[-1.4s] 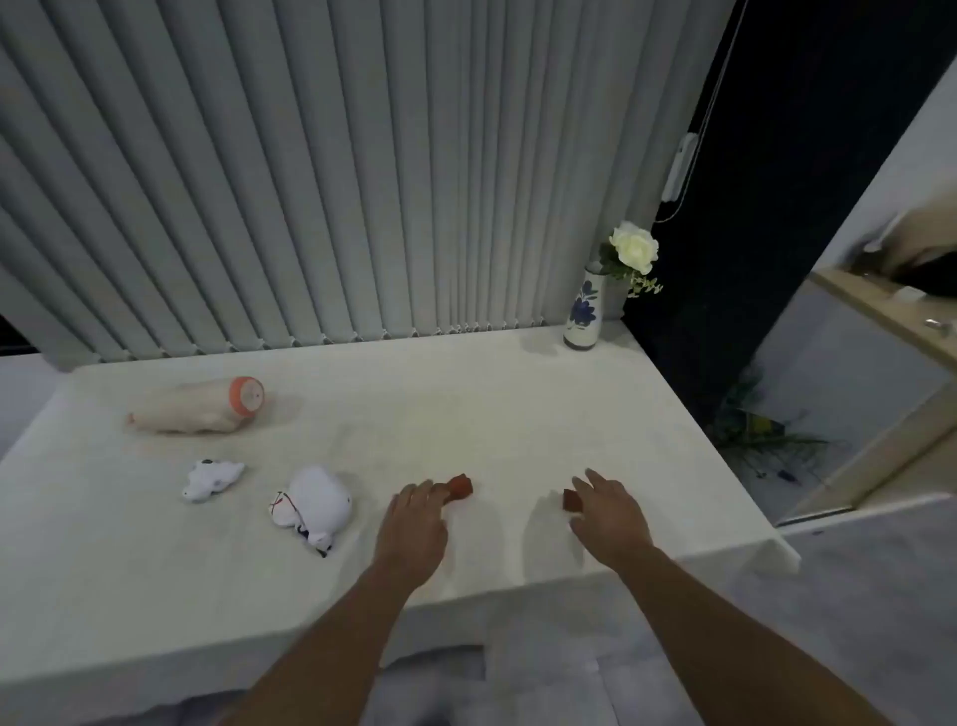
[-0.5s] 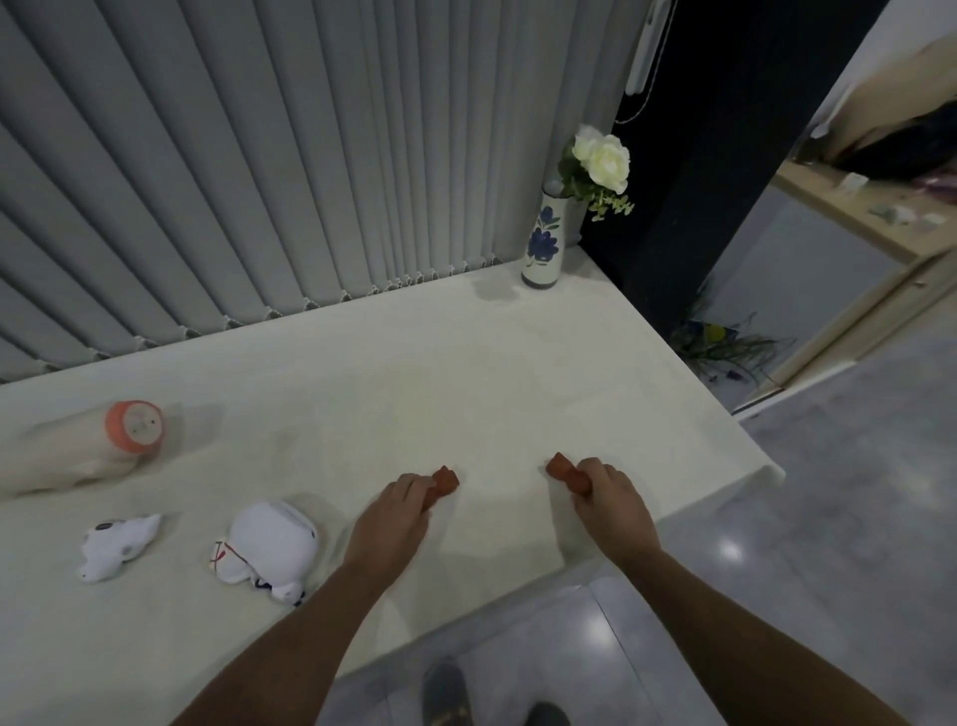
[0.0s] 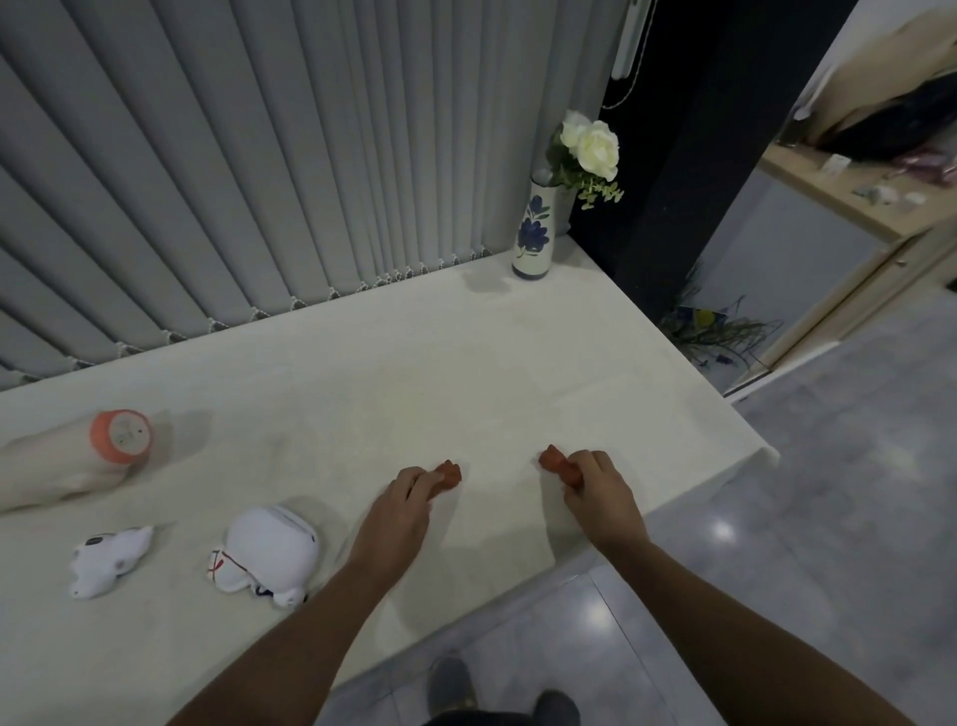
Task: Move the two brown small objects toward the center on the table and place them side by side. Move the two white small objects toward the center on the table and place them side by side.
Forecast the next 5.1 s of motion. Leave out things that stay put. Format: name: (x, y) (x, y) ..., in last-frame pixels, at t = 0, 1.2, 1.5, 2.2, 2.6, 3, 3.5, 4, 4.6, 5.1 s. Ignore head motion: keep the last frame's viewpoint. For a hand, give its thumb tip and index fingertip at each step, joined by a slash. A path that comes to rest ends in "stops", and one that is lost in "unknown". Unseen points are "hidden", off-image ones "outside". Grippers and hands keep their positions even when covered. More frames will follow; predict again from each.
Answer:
small brown figurine: (444, 477) (515, 409) (529, 403) stops
small brown figurine: (559, 466) (554, 414) (563, 408) (555, 407) stops
left hand: (418, 507)/(439, 474) (508, 416)/(518, 389) (521, 405)/(530, 389) (516, 406)/(519, 406) (517, 404)/(522, 404) (519, 407)/(524, 404) (505, 414)/(514, 383) (384, 433)/(384, 403) (90, 587)/(111, 555) (93, 612)/(80, 564)
right hand: (573, 487)/(570, 473) (563, 423)/(561, 400) (568, 408)/(565, 395) (557, 403)/(556, 404) (553, 403)/(551, 403) (550, 406)/(548, 399) (550, 411)/(553, 384) (459, 423)/(468, 387) (198, 595)/(222, 538) (210, 631)/(223, 558)

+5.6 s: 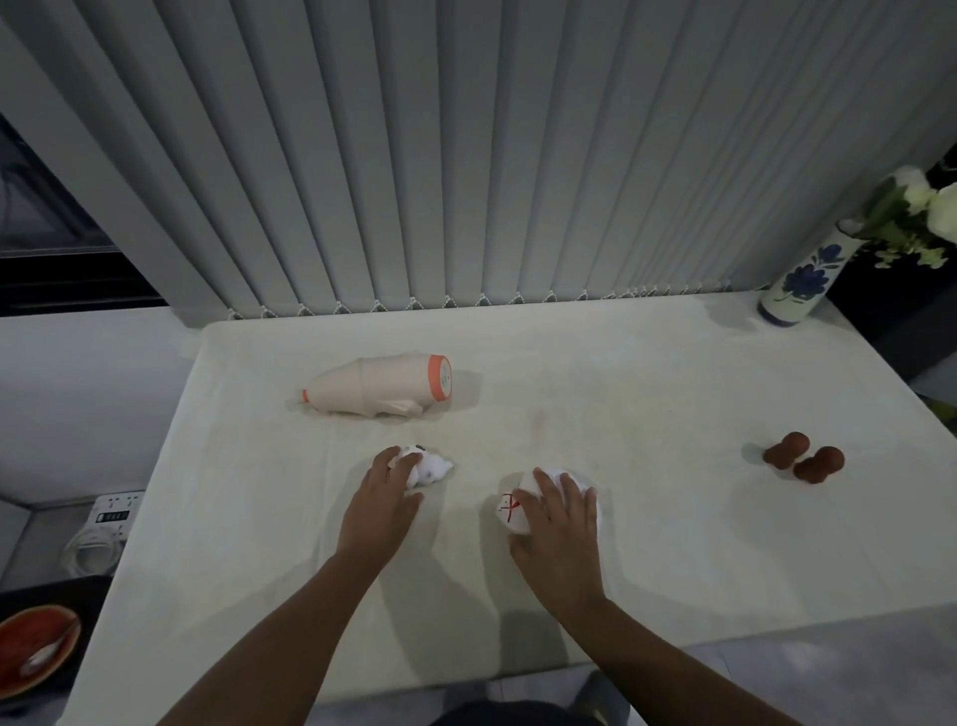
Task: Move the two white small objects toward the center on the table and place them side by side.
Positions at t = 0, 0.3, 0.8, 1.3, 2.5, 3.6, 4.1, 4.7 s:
small white cat figurine: (423, 467) (424, 465) (457, 467) (516, 438) (646, 400) (648, 407) (646, 404) hidden
larger white cat figurine with red markings: (544, 504) (548, 505) (545, 488) (586, 450) (702, 420) (695, 426) (693, 423) (719, 430)
left hand: (413, 495)/(418, 455) (408, 488)/(419, 455) (446, 486)/(444, 454) (503, 450)/(506, 420) (651, 395)/(639, 377) (651, 407)/(645, 383) (638, 407)/(638, 380) (512, 385)/(505, 358)
right hand: (518, 551)/(522, 507) (524, 554)/(526, 518) (533, 513)/(534, 491) (590, 457)/(578, 437) (717, 409)/(704, 409) (720, 417)/(702, 414) (722, 419)/(702, 403) (593, 408)/(599, 365)

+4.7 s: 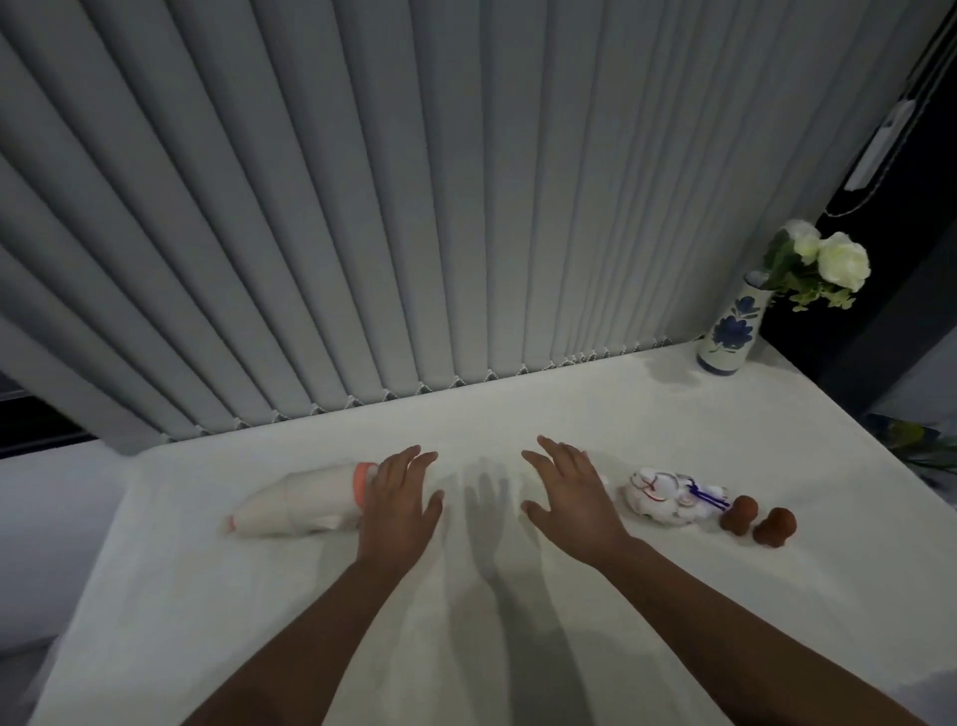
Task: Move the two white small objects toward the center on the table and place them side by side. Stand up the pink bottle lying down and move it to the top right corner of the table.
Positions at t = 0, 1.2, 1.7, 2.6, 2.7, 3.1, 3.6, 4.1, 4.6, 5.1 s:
pink doll-shaped bottle: (304, 500) (304, 500) (313, 501) (327, 480) (327, 480) (308, 477) (326, 501) (346, 490) (366, 488) (450, 455)
left hand: (437, 490)/(431, 459) (245, 553)/(232, 507) (253, 529)/(248, 497) (280, 518)/(265, 480) (283, 517)/(265, 480) (294, 491)/(276, 463) (311, 492)/(304, 452) (333, 497)/(331, 452) (361, 514)/(355, 458) (450, 482)/(434, 427)
right hand: (526, 502)/(528, 454) (290, 571)/(281, 508) (298, 556)/(282, 497) (322, 536)/(317, 468) (326, 529)/(316, 464) (317, 511)/(321, 441) (327, 527)/(317, 465) (347, 490)/(355, 437) (373, 493)/(366, 455) (471, 467)/(449, 428)

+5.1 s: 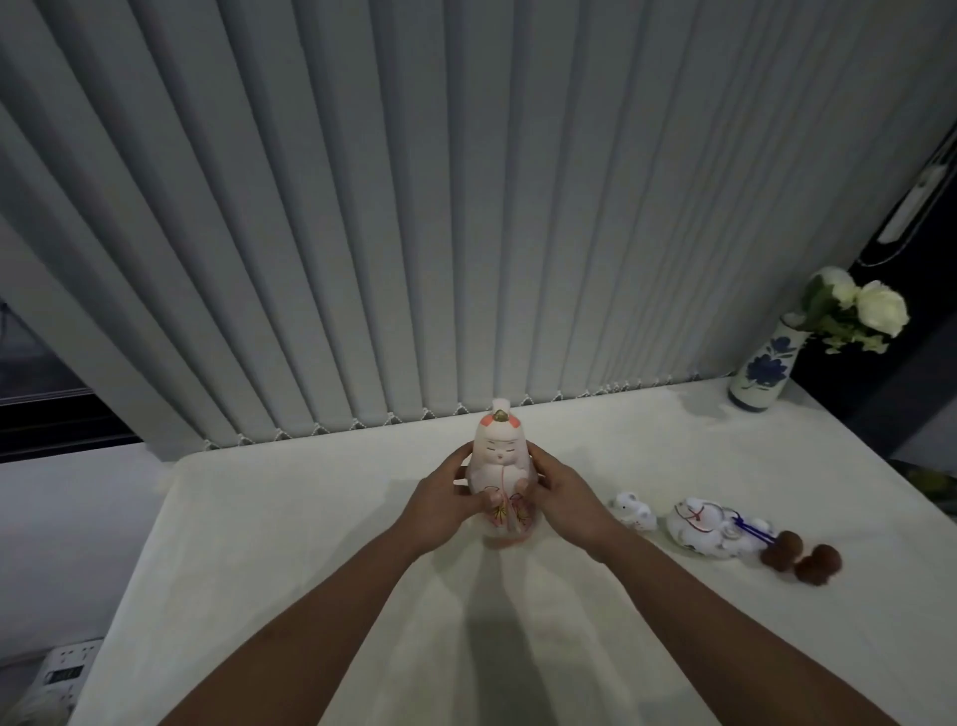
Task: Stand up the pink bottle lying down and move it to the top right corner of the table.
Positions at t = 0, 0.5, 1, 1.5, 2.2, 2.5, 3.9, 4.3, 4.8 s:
pink doll-shaped bottle: (502, 475) (567, 441) (575, 445) (579, 444) (588, 406) (658, 374) (730, 359) stops
left hand: (506, 501)/(486, 446) (585, 461)/(547, 415) (591, 465)/(560, 418) (587, 475)/(555, 432) (594, 442)/(575, 400) (665, 409)/(643, 367) (744, 385)/(710, 355) (733, 386)/(705, 350) (740, 400)/(716, 378)
right hand: (525, 488)/(504, 448) (589, 450)/(564, 421) (593, 452)/(576, 425) (593, 456)/(576, 431) (600, 403)/(593, 381) (673, 374)/(669, 350) (741, 364)/(734, 347) (741, 363)/(737, 348) (776, 394)/(775, 372)

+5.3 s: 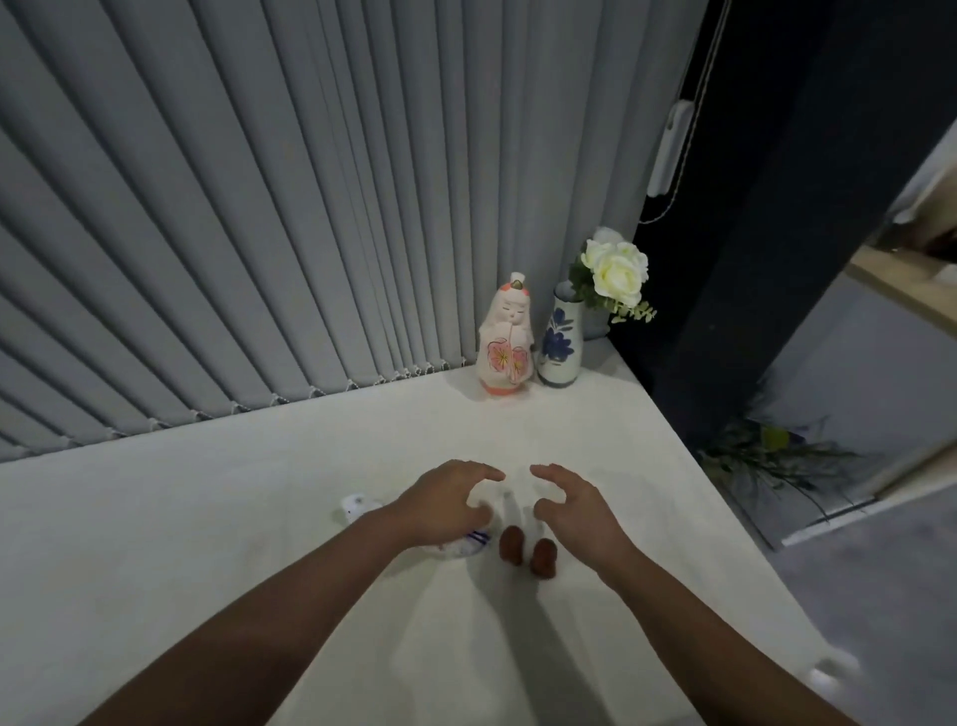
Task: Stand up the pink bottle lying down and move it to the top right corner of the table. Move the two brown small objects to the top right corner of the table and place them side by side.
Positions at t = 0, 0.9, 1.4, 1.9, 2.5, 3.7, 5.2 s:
small brown figurine: (511, 545) (512, 545) (517, 543) (555, 487) (587, 446) (596, 422) (601, 426)
small brown figurine: (544, 558) (540, 552) (544, 555) (598, 489) (621, 432) (617, 410) (615, 410)
left hand: (489, 507)/(503, 472) (503, 552)/(517, 532) (514, 548)/(516, 538) (556, 493)/(557, 481) (597, 446)/(584, 426) (605, 422)/(599, 415) (569, 439)/(554, 413)
right hand: (543, 504)/(532, 467) (546, 564)/(542, 546) (553, 569)/(544, 560) (605, 496)/(593, 478) (635, 438)/(616, 427) (628, 417)/(619, 413) (622, 416)/(607, 393)

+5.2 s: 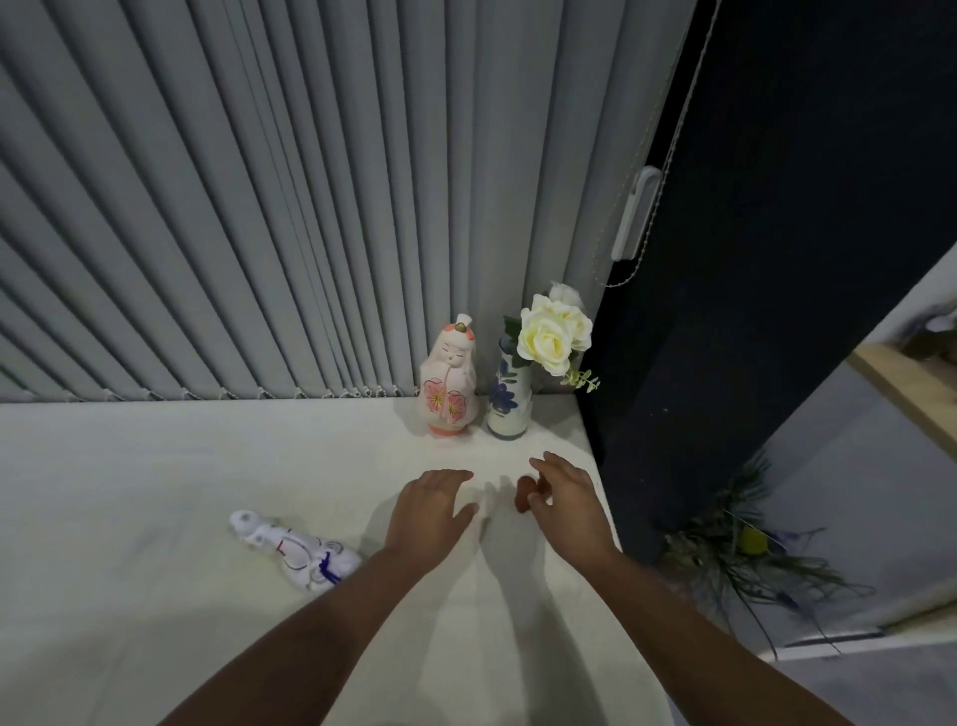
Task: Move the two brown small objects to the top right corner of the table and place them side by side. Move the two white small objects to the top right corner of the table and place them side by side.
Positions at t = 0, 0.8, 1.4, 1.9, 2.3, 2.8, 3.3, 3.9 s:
small white cat figurine: (256, 530) (256, 530) (257, 537) (274, 525) (343, 474) (390, 444) stops
larger white cat figurine with red markings: (317, 563) (317, 563) (310, 553) (326, 545) (413, 489) (441, 467) stops
left hand: (474, 502)/(469, 470) (219, 515)/(242, 501) (243, 542)/(259, 504) (254, 526)/(275, 499) (327, 475)/(345, 453) (370, 444)/(391, 426) (380, 440)/(402, 422) (384, 444)/(401, 412)
right hand: (537, 490)/(532, 460) (277, 577)/(314, 527) (290, 553)/(305, 536) (313, 548)/(318, 527) (406, 494)/(410, 476) (440, 469)/(443, 455) (449, 465)/(449, 448) (450, 467)/(459, 438)

